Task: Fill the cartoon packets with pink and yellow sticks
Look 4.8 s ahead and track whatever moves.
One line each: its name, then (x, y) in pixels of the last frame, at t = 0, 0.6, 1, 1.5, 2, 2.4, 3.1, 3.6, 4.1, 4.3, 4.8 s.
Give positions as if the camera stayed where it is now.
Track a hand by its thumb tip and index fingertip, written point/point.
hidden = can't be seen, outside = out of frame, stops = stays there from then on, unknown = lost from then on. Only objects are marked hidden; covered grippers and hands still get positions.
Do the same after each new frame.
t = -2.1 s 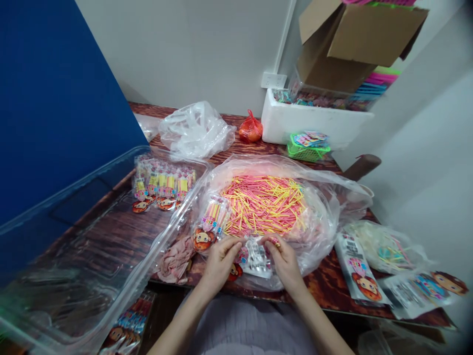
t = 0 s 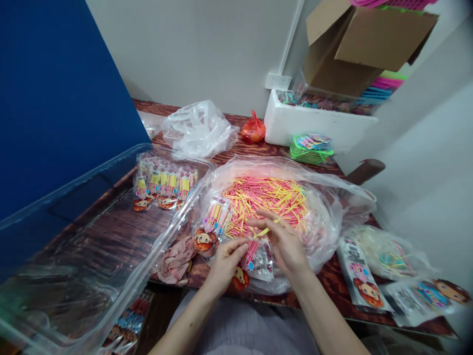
clear cartoon packet: (246, 262) (246, 258) (241, 256) (236, 251) (214, 219) (214, 225) stops
bunch of pink and yellow sticks: (257, 240) (252, 237) (247, 244) (239, 244) hidden hidden hidden hidden hidden hidden hidden
bunch of pink and yellow sticks: hidden hidden hidden hidden hidden hidden hidden (288, 205) (301, 203) (296, 220) (267, 259)
left hand: (249, 247)/(253, 243) (245, 244)/(247, 239) (242, 243)/(245, 240) (234, 239)/(235, 235) (214, 215)/(206, 199) (249, 256)/(254, 251) (249, 254)/(253, 252) (249, 257)/(254, 253) (251, 251)/(256, 243) (252, 240)/(256, 233) (260, 223)/(258, 214)
right hand: (267, 220)/(260, 213) (261, 221)/(256, 221) (254, 223)/(259, 211) (271, 229)/(262, 226) (285, 227)/(280, 227) (285, 230)/(284, 229) (281, 232)/(276, 230) (283, 206)/(288, 211) (292, 194)/(297, 199) (289, 205)/(292, 209) (262, 245)/(260, 250)

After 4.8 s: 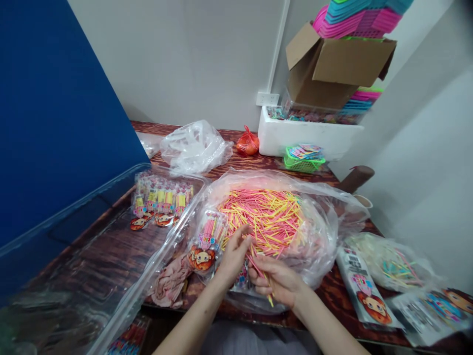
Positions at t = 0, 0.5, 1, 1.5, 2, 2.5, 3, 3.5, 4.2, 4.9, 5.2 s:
bunch of pink and yellow sticks: (261, 274) (256, 275) (266, 251) (274, 233) (278, 233) (273, 239) (264, 251) (265, 259) (263, 263) (266, 251) (261, 234)
left hand: (252, 236)/(251, 227) (250, 235)/(255, 240) (253, 266)/(255, 245) (251, 274)/(253, 264) (246, 268)/(246, 276) (239, 260)/(248, 254) (234, 255)/(233, 265) (231, 258)/(236, 255) (232, 260)/(238, 257) (236, 264)/(243, 263) (241, 265)/(248, 263)
right hand: (254, 260)/(254, 264) (250, 258)/(250, 263) (247, 265)/(244, 264) (273, 231)/(273, 238) (275, 228)/(272, 231) (273, 234)/(269, 235) (260, 249)/(256, 252) (261, 257)/(254, 260) (257, 262)/(251, 266) (263, 246)/(259, 245) (262, 226)/(260, 224)

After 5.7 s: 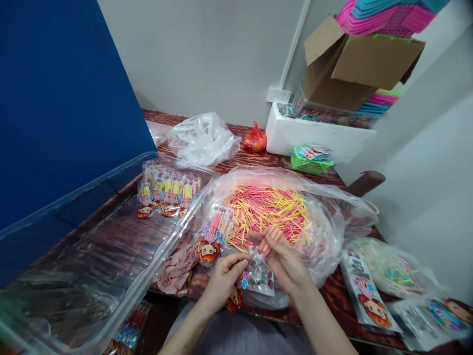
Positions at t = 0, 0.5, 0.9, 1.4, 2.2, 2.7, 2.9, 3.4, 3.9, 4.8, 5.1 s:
clear cartoon packet: (243, 279) (245, 274) (244, 275) (251, 272) (250, 275) (241, 271) (241, 280) (216, 233) (214, 226) hidden hidden
bunch of pink and yellow sticks: (269, 243) (251, 265) (247, 266) (253, 262) (254, 267) (244, 265) (246, 268) hidden hidden hidden hidden
left hand: (248, 262)/(253, 261) (248, 260)/(250, 253) (247, 258)/(246, 253) (254, 271)/(256, 272) (251, 269)/(257, 279) (243, 262)/(251, 258) (250, 274)/(252, 268) (223, 240)/(217, 220) (217, 234)/(203, 212) (216, 239)/(207, 219) unknown
right hand: (266, 234)/(262, 234) (259, 255)/(254, 257) (261, 257)/(258, 259) (285, 261)/(277, 262) (271, 246)/(276, 235) (251, 251)/(251, 259) (248, 252)/(247, 257) (229, 227)/(229, 230) (222, 207)/(220, 209) (208, 224)/(207, 218) (232, 206)/(226, 208)

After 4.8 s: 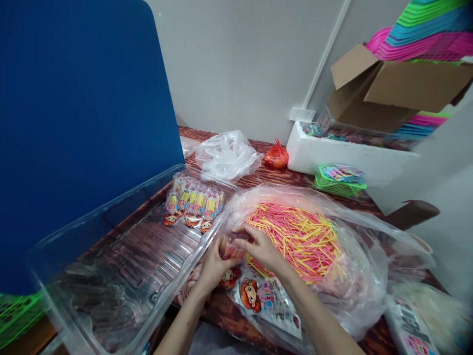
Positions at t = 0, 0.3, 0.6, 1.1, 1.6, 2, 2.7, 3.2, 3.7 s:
stack of filled cartoon packets: (232, 254) (238, 254) (238, 255) (238, 262) (231, 263) (147, 261) (210, 209) (214, 207) (211, 205)
right hand: (235, 242)/(234, 236) (257, 226)/(250, 226) (251, 235)/(249, 233) (257, 235)/(251, 232) (254, 245)/(250, 250) (247, 263)/(242, 266) (243, 267)/(237, 270) (244, 269)/(237, 271) (245, 270)/(237, 271)

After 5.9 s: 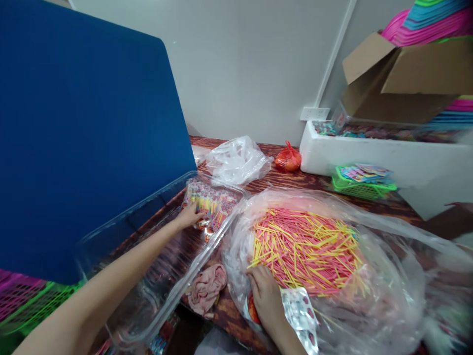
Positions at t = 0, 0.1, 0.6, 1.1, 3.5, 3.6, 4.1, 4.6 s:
bunch of pink and yellow sticks: hidden hidden hidden hidden hidden (326, 269) (307, 268) (329, 260)
right hand: (254, 276)/(246, 277) (254, 274)/(247, 276) (251, 323)/(252, 315) (310, 288)/(303, 287) (324, 276)/(327, 288) (326, 278)/(325, 285) (315, 280)/(307, 276) (327, 260)/(325, 266)

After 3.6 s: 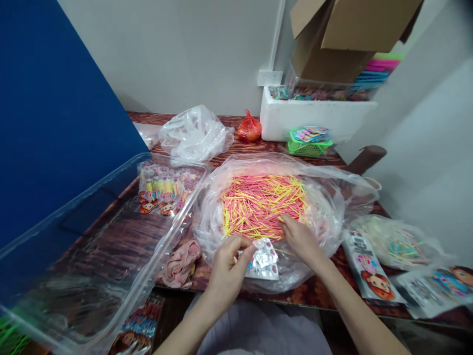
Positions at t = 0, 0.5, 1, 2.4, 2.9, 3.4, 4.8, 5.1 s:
clear cartoon packet: (252, 259) (252, 259) (252, 259) (241, 244) (237, 248) (238, 248) (237, 260) (244, 261)
bunch of pink and yellow sticks: (280, 219) (268, 222) (283, 211) (267, 252) (269, 253) (269, 255) (275, 211) (277, 212)
left hand: (250, 249)/(252, 260) (247, 247)/(248, 250) (247, 242)/(251, 239) (239, 235)/(234, 238) (239, 237)/(238, 230) (239, 236)/(236, 236) (239, 243)/(241, 245) (247, 247)/(252, 247)
right hand: (281, 225)/(280, 231) (274, 230)/(268, 229) (281, 212)/(281, 217) (261, 250)/(258, 256) (264, 252)/(259, 257) (263, 252)/(258, 258) (272, 217)/(271, 219) (273, 207)/(274, 204)

